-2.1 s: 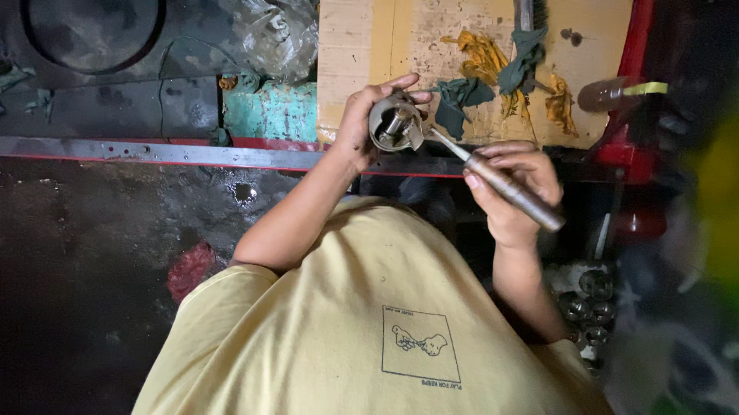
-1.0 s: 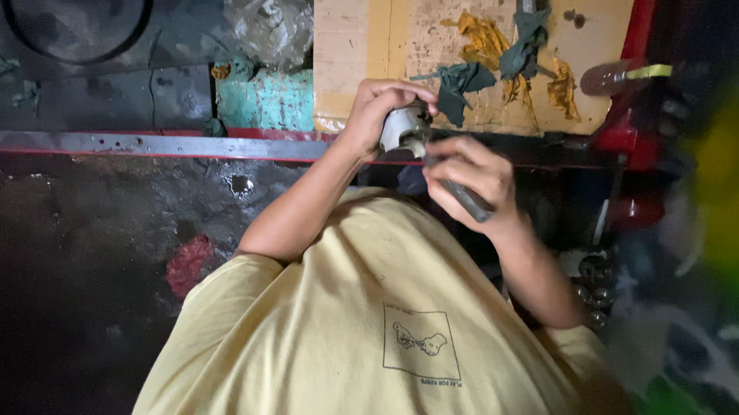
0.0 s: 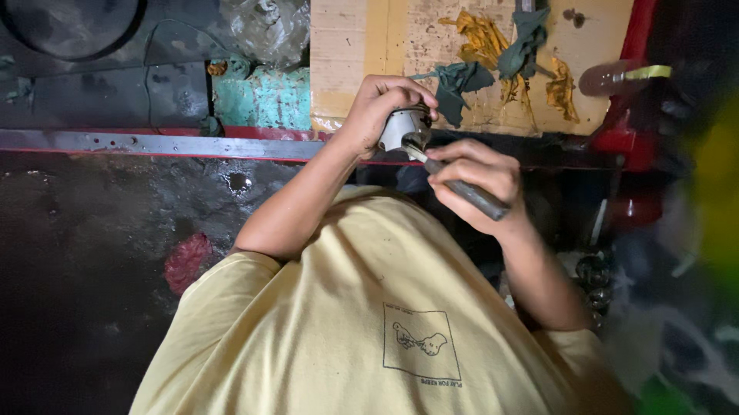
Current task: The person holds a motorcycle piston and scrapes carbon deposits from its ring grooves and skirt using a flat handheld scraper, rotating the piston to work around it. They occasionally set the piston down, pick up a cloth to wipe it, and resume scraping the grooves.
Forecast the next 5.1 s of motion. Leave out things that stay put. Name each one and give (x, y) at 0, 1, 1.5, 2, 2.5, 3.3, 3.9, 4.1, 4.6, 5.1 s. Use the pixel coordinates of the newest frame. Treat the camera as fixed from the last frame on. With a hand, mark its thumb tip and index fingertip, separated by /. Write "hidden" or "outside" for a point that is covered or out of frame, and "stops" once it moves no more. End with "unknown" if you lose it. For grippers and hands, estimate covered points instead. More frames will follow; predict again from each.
left hand: (413, 100)/(433, 106) (407, 94)/(429, 98) (398, 90)/(420, 97) (396, 91)/(418, 98) (400, 98)/(419, 105) (396, 95)/(416, 104) (406, 97)/(428, 104) (409, 99)/(431, 105) stops

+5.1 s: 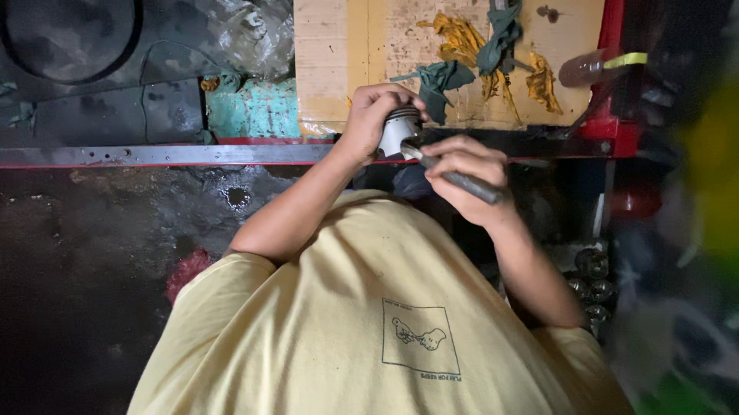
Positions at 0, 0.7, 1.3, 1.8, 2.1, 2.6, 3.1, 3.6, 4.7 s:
metal motorcycle piston: (401, 130) (401, 128) (392, 120) (403, 133) (402, 134) (386, 119) (365, 96) stops
flat metal scraper with round handle: (450, 176) (446, 184) (516, 178) (467, 192) (472, 173) (440, 155) (482, 104) (471, 98) hidden
left hand: (398, 97)/(410, 103) (390, 82)/(411, 82) (357, 64)/(402, 73) (371, 84)/(409, 84) (377, 90)/(405, 87) (362, 79)/(384, 80) (346, 57)/(375, 56) (351, 66)/(376, 66) (346, 65)/(369, 63)
right hand: (428, 176)/(430, 172) (425, 177)/(431, 174) (498, 189)/(520, 172) (444, 180)/(463, 180) (441, 162)/(462, 161) (425, 151)/(442, 148) (486, 79)/(480, 83) (457, 99)/(463, 101) (425, 68)/(445, 72)

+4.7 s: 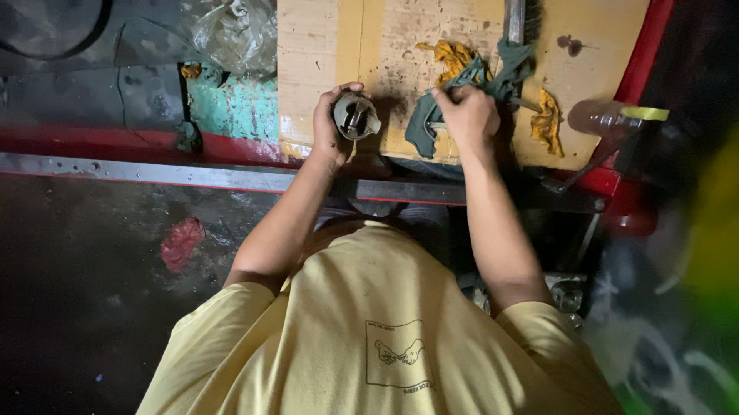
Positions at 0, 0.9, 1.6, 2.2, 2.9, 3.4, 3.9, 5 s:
metal motorcycle piston: (356, 116) (353, 113) (347, 122) (361, 126) (355, 126) (355, 122) (378, 139) (353, 127)
flat metal scraper with round handle: hidden hidden (465, 137) (473, 131) (488, 131) stops
dark green wiping cloth: (439, 107) (469, 73) (439, 89) (439, 89) (439, 84) (473, 127) (398, 149) (414, 174)
left hand: (337, 76)/(363, 74) (334, 71)/(364, 69) (327, 82)/(356, 79) (347, 83)/(374, 84) (339, 78)/(369, 77) (331, 86)/(365, 87) (357, 111)/(378, 104) (324, 93)/(353, 92)
right hand: (427, 81)/(448, 88) (491, 72)/(500, 39) (442, 123)/(449, 100) (452, 113)/(459, 98) (412, 89)/(426, 73) (476, 119)/(490, 109) (393, 163)/(394, 150) (401, 172)/(411, 162)

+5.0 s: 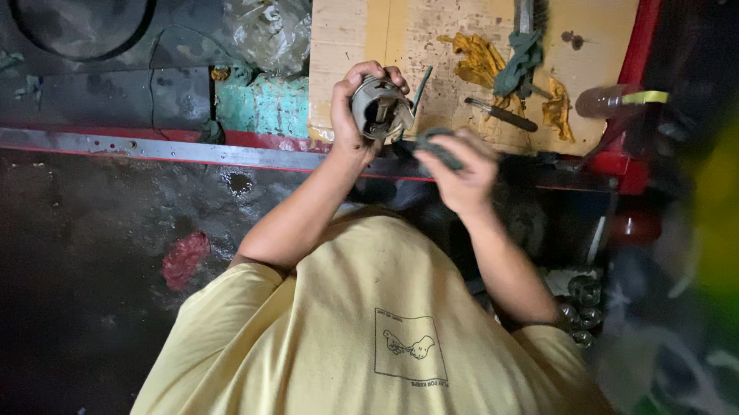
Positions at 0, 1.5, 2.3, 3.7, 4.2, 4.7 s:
metal motorcycle piston: (380, 108) (386, 121) (403, 117) (404, 122) (416, 132) (416, 125)
flat metal scraper with round handle: (501, 114) (501, 114) (495, 111) (452, 157) (455, 191) (479, 190)
dark green wiping cloth: (439, 149) (471, 124) (435, 68) stops
left hand: (355, 75)/(381, 75) (359, 98)/(396, 93) (385, 89)/(422, 83) (391, 85)/(427, 90) (411, 97)/(437, 111) (402, 93)/(439, 104)
right hand: (424, 154)/(434, 142) (468, 127)/(471, 109) (479, 114)/(484, 93) (460, 168)/(494, 137) (437, 179)/(444, 170) (454, 184)/(472, 173)

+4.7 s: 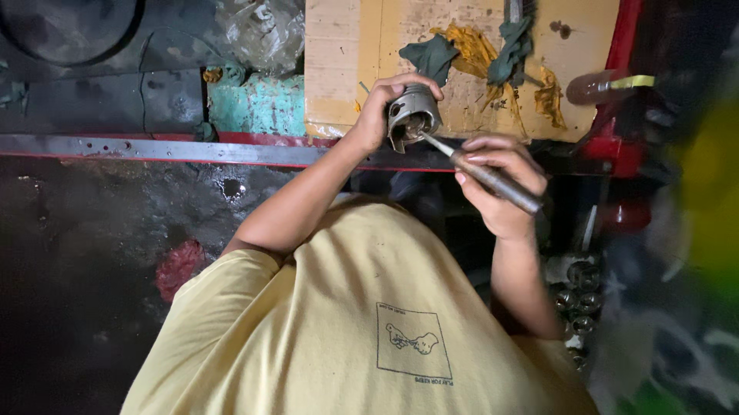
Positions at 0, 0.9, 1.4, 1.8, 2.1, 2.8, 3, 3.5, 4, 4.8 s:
metal motorcycle piston: (413, 116) (417, 120) (414, 121) (402, 127) (411, 133) (413, 126) (404, 127) (400, 123) (400, 129) (404, 135)
flat metal scraper with round handle: (482, 173) (462, 189) (447, 181) (458, 185) (454, 197) (449, 180) (441, 191) (430, 188) (429, 185) (438, 191)
left hand: (398, 84)/(435, 95) (408, 93)/(435, 95) (398, 87)/(433, 98) (383, 95)/(420, 98) (398, 102)/(433, 111) (395, 92)/(427, 100) (392, 97)/(423, 105) (390, 91)/(415, 105) (385, 95)/(413, 105) (393, 96)/(420, 112)
right hand: (455, 171)/(472, 159) (440, 178)/(450, 174) (428, 170)/(437, 168) (430, 177)/(441, 176) (426, 184)/(435, 185) (422, 173)/(432, 174) (415, 181)/(422, 181) (416, 187)/(413, 180) (413, 186)/(414, 181) (419, 190)/(421, 185)

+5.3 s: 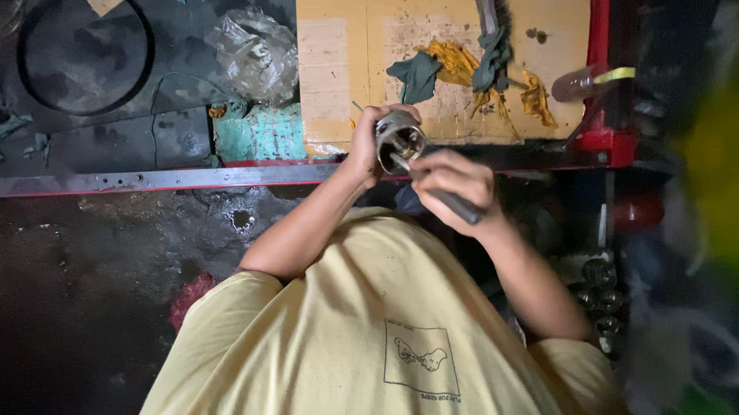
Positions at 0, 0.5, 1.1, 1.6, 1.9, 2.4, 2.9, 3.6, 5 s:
metal motorcycle piston: (398, 141) (391, 143) (391, 131) (390, 139) (390, 135) (394, 136) (394, 137) (379, 126) (361, 96)
flat metal scraper with round handle: (440, 193) (437, 198) (455, 186) (442, 203) (441, 197) (444, 201) (478, 176) (443, 178) (425, 137)
left hand: (383, 106)/(412, 117) (379, 111)/(410, 118) (365, 100)/(397, 104) (364, 108)/(396, 111) (367, 107)/(398, 109) (375, 103)/(406, 109) (373, 103)/(402, 109) (359, 97)/(390, 106) (336, 70)/(367, 74)
right hand: (418, 188)/(424, 186) (415, 195)/(421, 194) (438, 183)/(445, 172) (432, 203)/(429, 200) (433, 196)/(430, 195) (435, 202)/(435, 201) (458, 173)/(479, 167) (424, 166)/(445, 168) (407, 128)/(426, 128)

